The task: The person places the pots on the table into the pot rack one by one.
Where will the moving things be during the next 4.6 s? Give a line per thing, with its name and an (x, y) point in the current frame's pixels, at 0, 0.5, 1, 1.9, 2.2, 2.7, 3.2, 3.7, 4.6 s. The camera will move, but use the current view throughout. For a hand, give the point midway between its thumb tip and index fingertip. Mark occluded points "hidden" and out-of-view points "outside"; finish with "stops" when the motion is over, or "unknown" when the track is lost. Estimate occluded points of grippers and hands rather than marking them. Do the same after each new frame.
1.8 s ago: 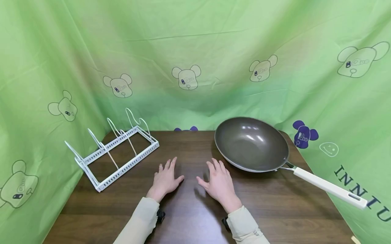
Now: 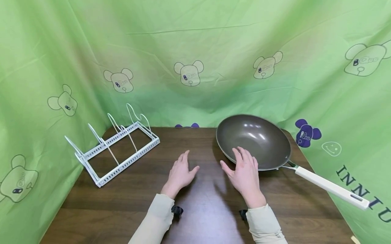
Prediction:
dark wok with white exterior and handle: (254, 142) (254, 142) (254, 142) (254, 142) (254, 142) (253, 141) (256, 140) (260, 140) (265, 141)
left hand: (203, 158) (208, 160) (209, 156) (221, 157) (227, 160) (232, 162) (239, 164) (251, 165) (273, 168)
right hand: (238, 156) (252, 153) (267, 150) (306, 161) (311, 165) (316, 175) (309, 188) (298, 192) (279, 193)

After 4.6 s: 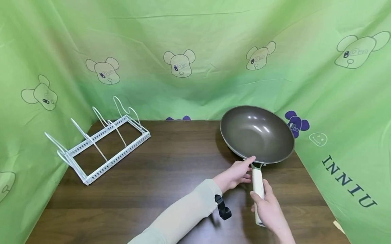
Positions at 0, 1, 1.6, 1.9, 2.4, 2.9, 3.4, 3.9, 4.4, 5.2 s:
left hand: (265, 161) (267, 168) (268, 174) stops
right hand: (270, 185) (250, 193) (254, 194) stops

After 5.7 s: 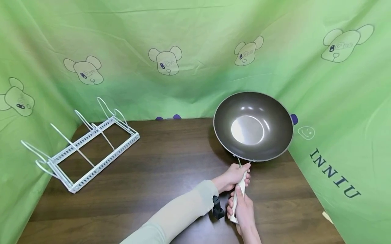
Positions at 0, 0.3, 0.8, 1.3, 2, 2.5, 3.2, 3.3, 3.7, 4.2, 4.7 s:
dark wok with white exterior and handle: (254, 127) (253, 124) (254, 115) (254, 105) (255, 93) (253, 88) (250, 79) (249, 77) (246, 71) (240, 66) (236, 60)
left hand: (260, 168) (259, 165) (259, 158) (258, 151) (256, 143) (254, 139) (250, 134) (249, 132) (247, 129) (243, 126) (241, 124)
right hand: (245, 190) (246, 186) (244, 179) (242, 172) (240, 163) (238, 159) (234, 155) (233, 154) (232, 150) (229, 148) (227, 144)

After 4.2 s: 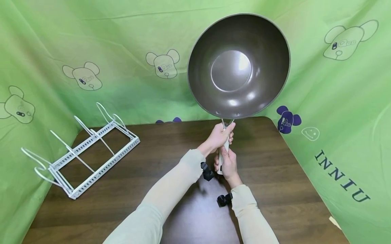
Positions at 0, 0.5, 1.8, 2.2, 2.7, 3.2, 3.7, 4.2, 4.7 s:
dark wok with white exterior and handle: (239, 66) (234, 61) (208, 50) (202, 48) (192, 47) (186, 45) (178, 44) (171, 45) (159, 44)
left hand: (244, 129) (241, 126) (227, 119) (224, 118) (218, 116) (214, 115) (210, 114) (204, 113) (197, 111)
right hand: (230, 151) (228, 147) (218, 143) (215, 143) (210, 142) (207, 141) (204, 141) (199, 141) (193, 141)

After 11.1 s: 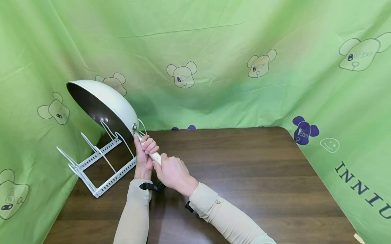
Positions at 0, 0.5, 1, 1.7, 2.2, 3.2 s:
dark wok with white exterior and handle: (106, 109) (109, 118) (109, 119) (117, 123) stops
left hand: (149, 138) (149, 143) (149, 144) (158, 150) stops
right hand: (169, 164) (169, 167) (169, 168) (175, 173) (176, 174) (174, 177)

